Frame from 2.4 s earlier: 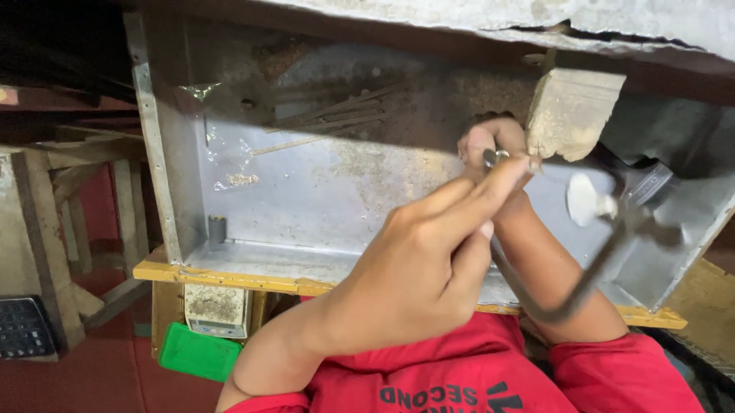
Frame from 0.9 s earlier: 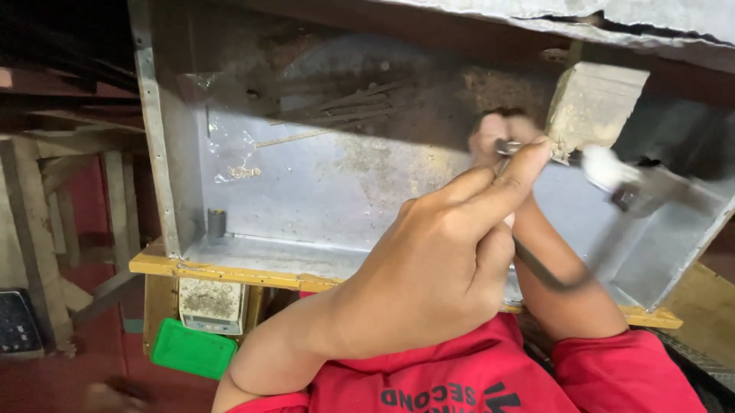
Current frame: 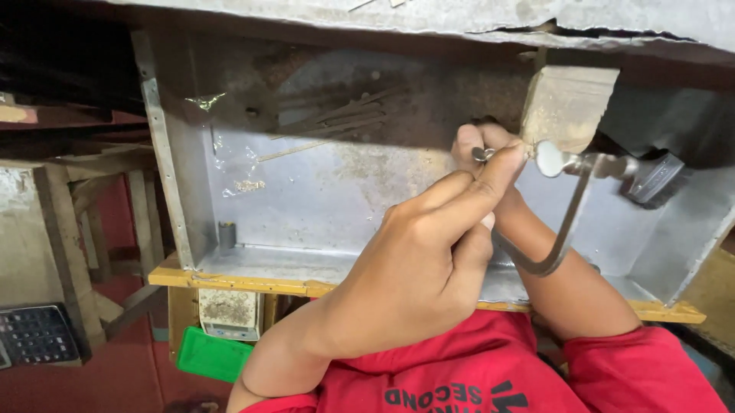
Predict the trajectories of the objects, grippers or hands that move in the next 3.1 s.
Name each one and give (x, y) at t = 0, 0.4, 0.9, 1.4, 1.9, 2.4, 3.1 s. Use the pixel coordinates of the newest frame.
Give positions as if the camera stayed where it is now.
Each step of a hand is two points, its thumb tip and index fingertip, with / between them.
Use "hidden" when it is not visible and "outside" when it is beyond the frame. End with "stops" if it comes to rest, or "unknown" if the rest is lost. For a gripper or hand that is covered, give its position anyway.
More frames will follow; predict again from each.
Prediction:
jeweler's saw: (570, 220) (562, 224) (652, 293) (559, 207) (653, 278) (557, 211) (553, 209)
right hand: (518, 139)/(507, 155) (456, 137)/(470, 156) (534, 154)/(513, 153) (456, 138)/(474, 159) (482, 138)/(503, 147) (467, 134)/(488, 156) (463, 132)/(495, 158)

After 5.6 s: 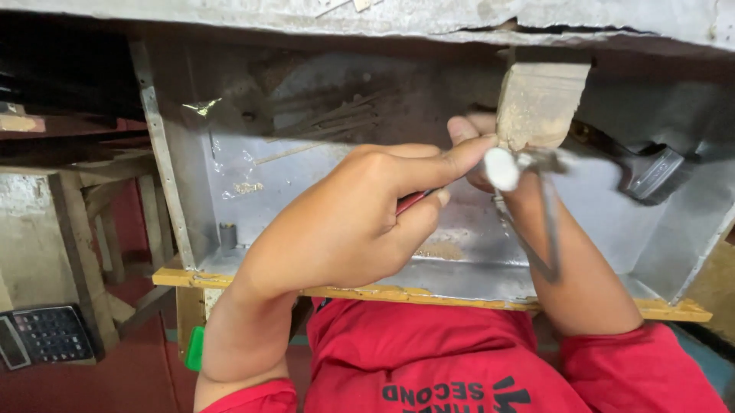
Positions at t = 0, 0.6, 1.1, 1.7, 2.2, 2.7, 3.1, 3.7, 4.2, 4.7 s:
jeweler's saw: (551, 227) (574, 247) (551, 225) (594, 246) (615, 231) (569, 215) (554, 214) (591, 247) (546, 210) (534, 201)
red-handled pliers: (413, 200) (416, 200) (414, 201) (416, 217) (420, 222) hidden hidden hidden (424, 229) (427, 225)
left hand: (425, 200)/(498, 142) (424, 202)/(498, 143) (424, 200)/(499, 145) (441, 207)/(494, 143) (444, 210)/(494, 146) (453, 221)/(494, 151) (454, 218)/(496, 149) (448, 214)/(492, 146) (448, 216)/(495, 153) (446, 215)/(495, 161)
right hand: (453, 125)/(490, 153) (449, 131)/(488, 151) (452, 123)/(490, 150) (459, 124)/(486, 154) (459, 130)/(496, 154) (457, 128)/(492, 158) (452, 129)/(470, 159) (459, 123)/(475, 152) (451, 127)/(469, 162) (447, 139)/(476, 165)

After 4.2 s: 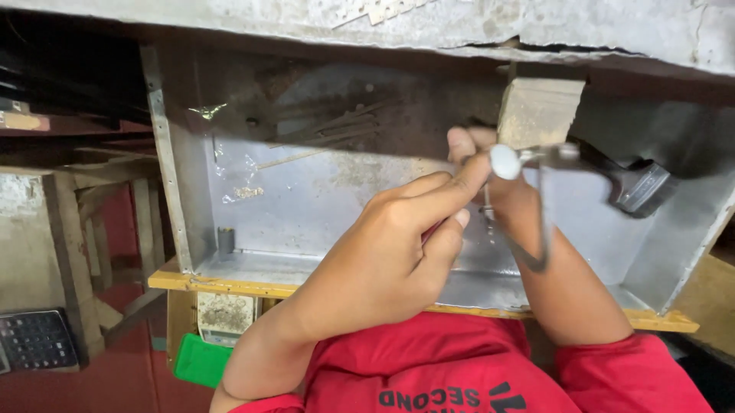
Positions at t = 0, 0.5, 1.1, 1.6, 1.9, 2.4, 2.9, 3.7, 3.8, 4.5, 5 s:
jeweler's saw: (543, 218) (531, 210) (582, 235) (535, 204) (561, 224) (526, 202) (477, 208) outside outside outside (668, 192)
red-handled pliers: (430, 232) (432, 228) (429, 225) (428, 220) (427, 221) (429, 219) (441, 259) (352, 157) (349, 156) (350, 148) (441, 241)
small silver metal piece: hidden hidden hidden hidden hidden hidden (517, 177) outside (733, 140) (708, 133) (557, 175)
left hand: (453, 219)/(498, 160) (451, 218)/(498, 168) (445, 219)/(499, 155) (441, 215)/(497, 173) (443, 215)/(500, 160) (443, 218)/(497, 170) (468, 264)/(507, 198) (383, 143)/(380, 163) (381, 141)/(377, 159) (376, 137)/(369, 148) (448, 238)/(475, 182)
right hand: (451, 137)/(469, 171) (448, 148)/(475, 174) (457, 135)/(465, 163) (452, 142)/(472, 172) (456, 138)/(465, 165) (451, 154)/(477, 177) (456, 165)/(461, 178) (609, 177)/(580, 214) (604, 178)/(579, 214) (592, 170)/(566, 206) (498, 174)/(486, 199)

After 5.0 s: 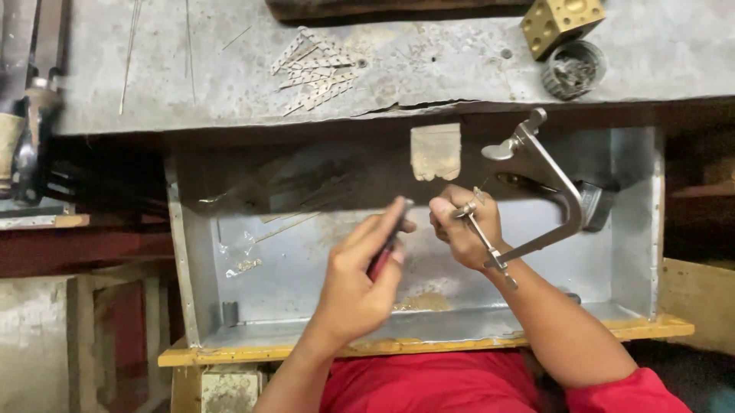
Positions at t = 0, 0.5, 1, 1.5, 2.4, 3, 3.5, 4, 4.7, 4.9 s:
jeweler's saw: (559, 189) (502, 214) (491, 228) (481, 223) (477, 230) (511, 250) (498, 241) (474, 227) (480, 224) (503, 224)
small silver metal piece: (479, 194) (430, 197) (425, 198) (419, 190) hidden hidden hidden hidden (414, 188) (414, 186)
left hand: (392, 249)/(398, 199) (391, 254)/(418, 198) (389, 249)/(417, 196) (392, 245)/(412, 188) (391, 232)/(405, 181) (388, 233)/(404, 181) (389, 235)/(405, 181) (391, 237)/(406, 184) (396, 238)/(406, 187) (395, 236)/(407, 181)
right hand: (433, 200)/(433, 223) (415, 202)/(422, 221) (412, 202)/(415, 213) (406, 193)/(424, 216) (407, 193)/(432, 206) (406, 189)/(414, 207) (404, 181)/(410, 199) (407, 194)/(425, 208) (412, 185)/(420, 202) (404, 180)/(414, 203)

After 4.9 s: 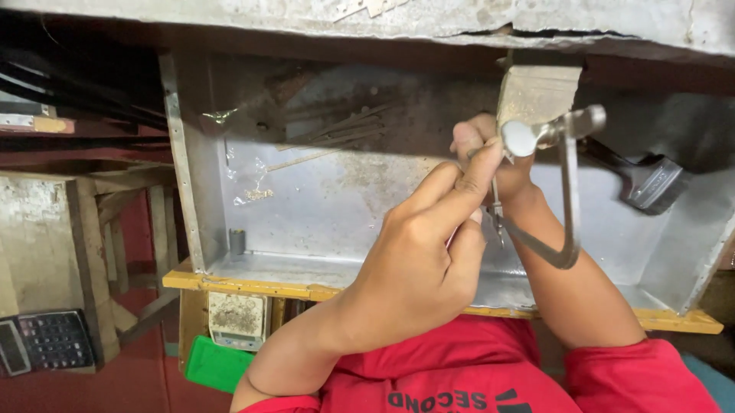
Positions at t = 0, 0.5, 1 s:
jeweler's saw: (571, 201) (537, 193) (522, 190)
right hand: (458, 128)/(464, 157) (456, 137)/(490, 161) (451, 137)/(487, 164)

